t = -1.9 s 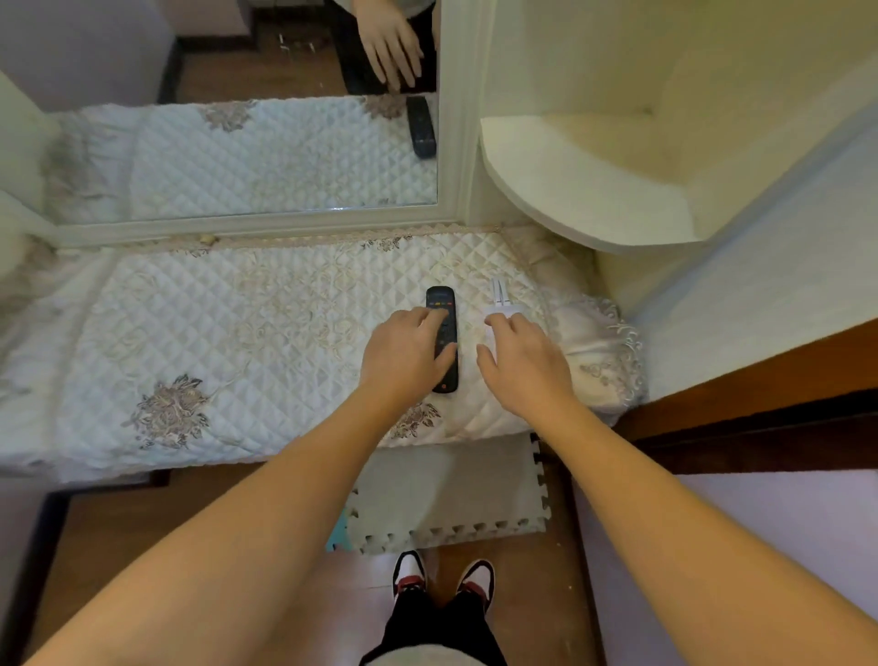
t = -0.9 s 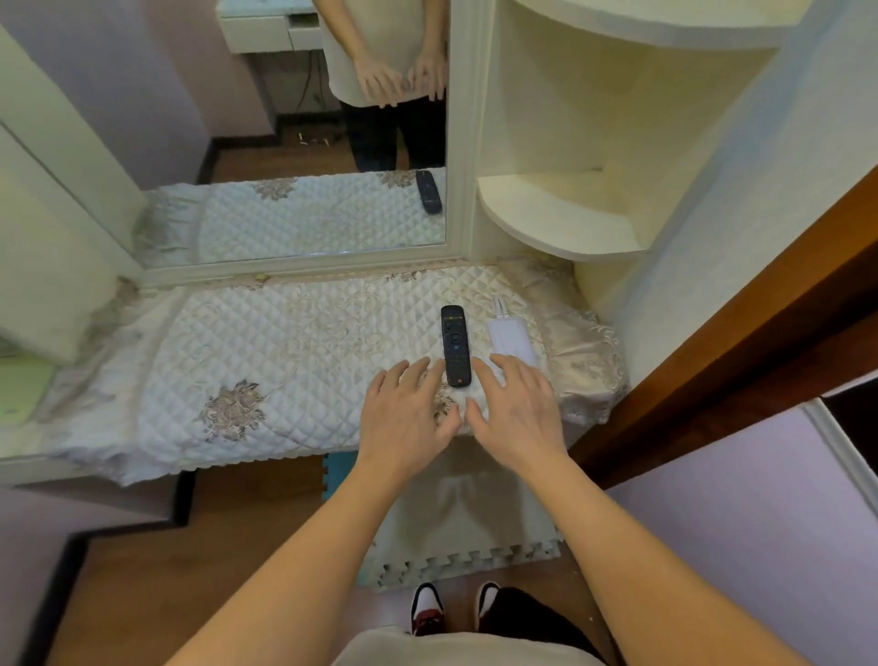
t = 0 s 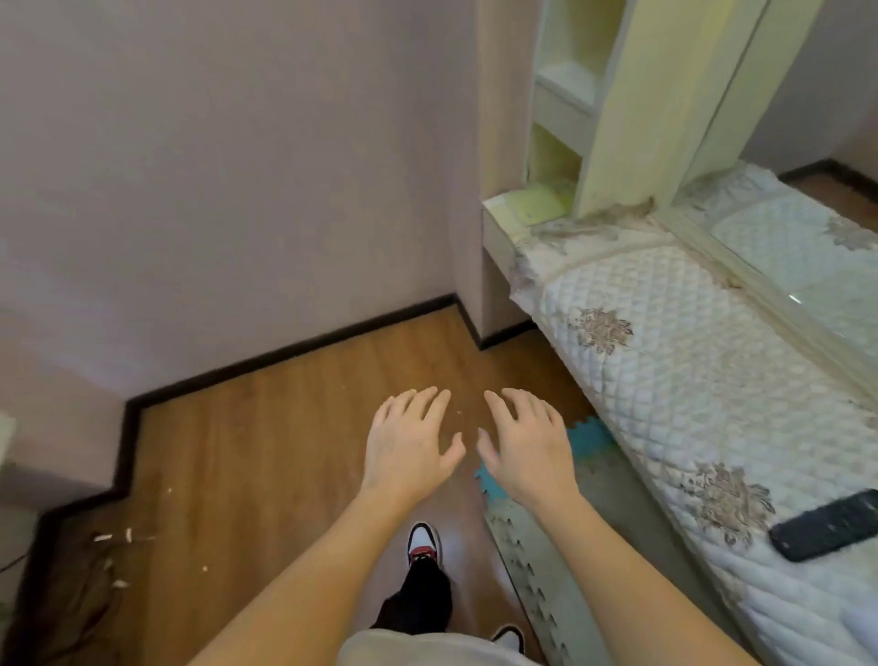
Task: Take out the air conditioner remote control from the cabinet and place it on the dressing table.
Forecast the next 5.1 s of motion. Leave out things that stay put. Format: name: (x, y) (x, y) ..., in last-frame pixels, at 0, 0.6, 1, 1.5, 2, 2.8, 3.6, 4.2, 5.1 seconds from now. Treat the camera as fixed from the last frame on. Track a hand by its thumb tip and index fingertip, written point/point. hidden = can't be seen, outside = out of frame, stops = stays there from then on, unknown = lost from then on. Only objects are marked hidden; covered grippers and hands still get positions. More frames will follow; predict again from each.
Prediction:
left hand: (455, 436)/(441, 400) (234, 426)/(219, 410) (120, 378)/(103, 366) (21, 363)/outside outside outside outside unknown
right hand: (483, 435)/(492, 402) (267, 405)/(271, 378) (142, 363)/(145, 342) (38, 342)/(36, 326) outside outside outside unknown

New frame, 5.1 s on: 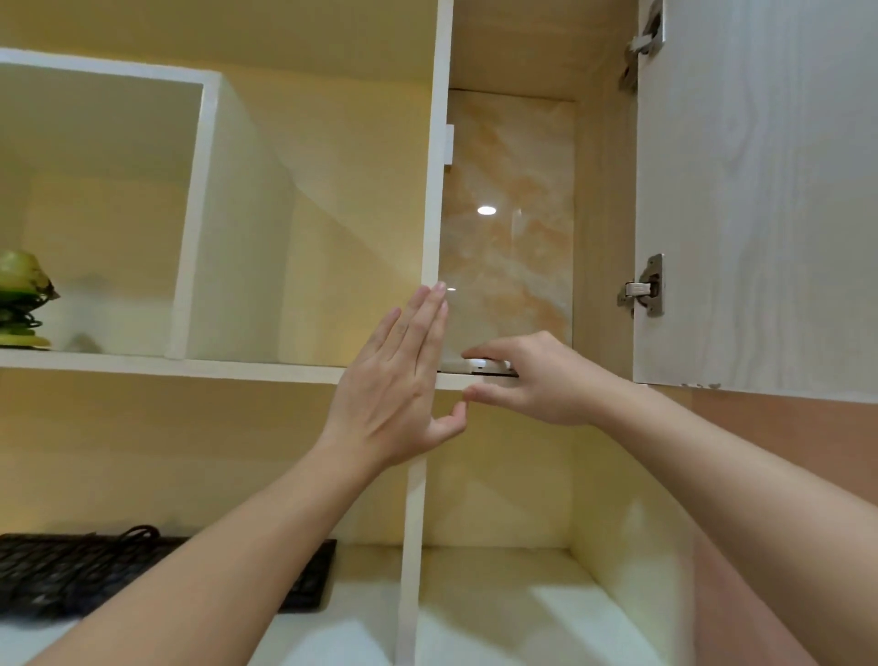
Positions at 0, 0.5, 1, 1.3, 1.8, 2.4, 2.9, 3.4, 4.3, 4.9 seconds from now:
red and white air conditioner remote: (488, 367) (559, 391) outside outside outside outside hidden hidden hidden hidden
left hand: (460, 398)/(434, 304) (531, 454)/(483, 399) outside outside outside outside unknown
right hand: (464, 390)/(465, 357) (593, 417)/(569, 373) outside outside outside outside unknown

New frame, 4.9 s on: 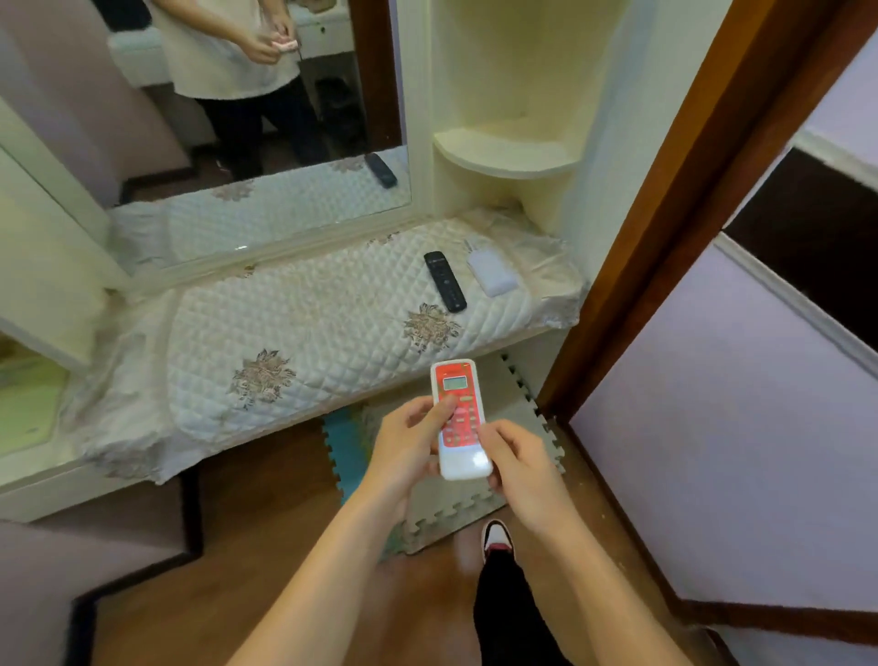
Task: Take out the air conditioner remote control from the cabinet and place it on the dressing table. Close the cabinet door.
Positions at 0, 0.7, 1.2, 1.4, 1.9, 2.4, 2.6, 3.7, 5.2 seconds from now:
red and white air conditioner remote: (461, 419) (454, 300) (410, 310) (400, 306) (395, 303) (392, 301) (392, 301) (392, 301) hidden
left hand: (454, 398)/(464, 405) (437, 288)/(449, 296) (396, 300)/(400, 306) (389, 297)/(394, 301) (382, 295)/(382, 303) (386, 283)/(370, 278) (400, 266)/(380, 258) (300, 377)/(255, 369) unknown
right hand: (480, 428)/(463, 446) (474, 293)/(465, 304) (427, 303)/(419, 312) (415, 299)/(411, 309) (411, 302)/(415, 308) (415, 274)/(416, 271) (421, 263)/(422, 252) (319, 365)/(305, 339) unknown

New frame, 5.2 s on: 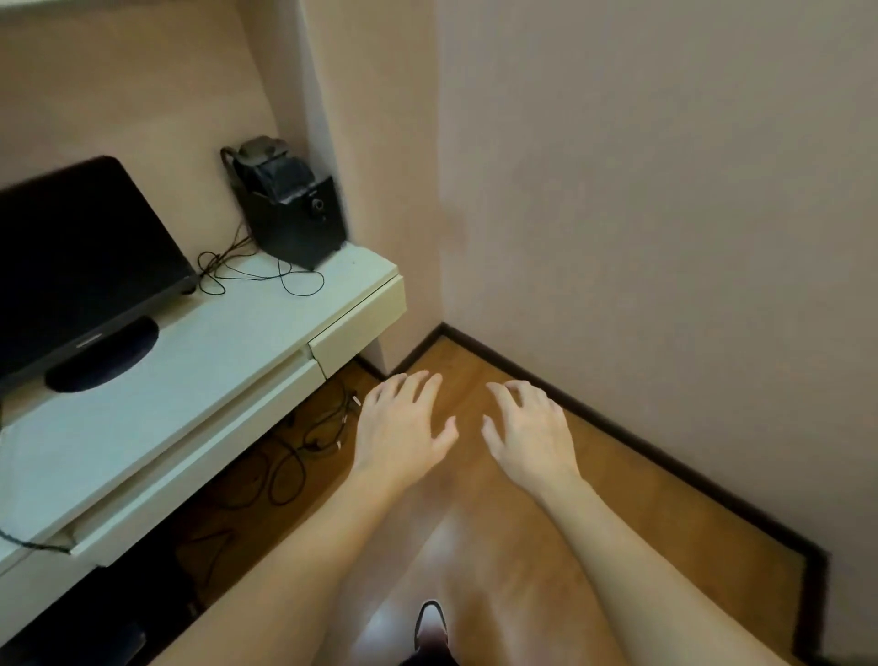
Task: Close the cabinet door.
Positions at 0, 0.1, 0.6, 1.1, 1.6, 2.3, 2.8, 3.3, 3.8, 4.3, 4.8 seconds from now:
left hand: (454, 416)/(435, 377) (433, 377)/(419, 344) (390, 280)/(377, 262) (371, 199)/(353, 189) (329, 155)/(308, 147) outside outside outside outside outside outside
right hand: (486, 417)/(494, 385) (461, 380)/(468, 353) (414, 284)/(418, 266) (387, 203)/(386, 195) (349, 155)/(340, 141) outside outside outside outside outside outside

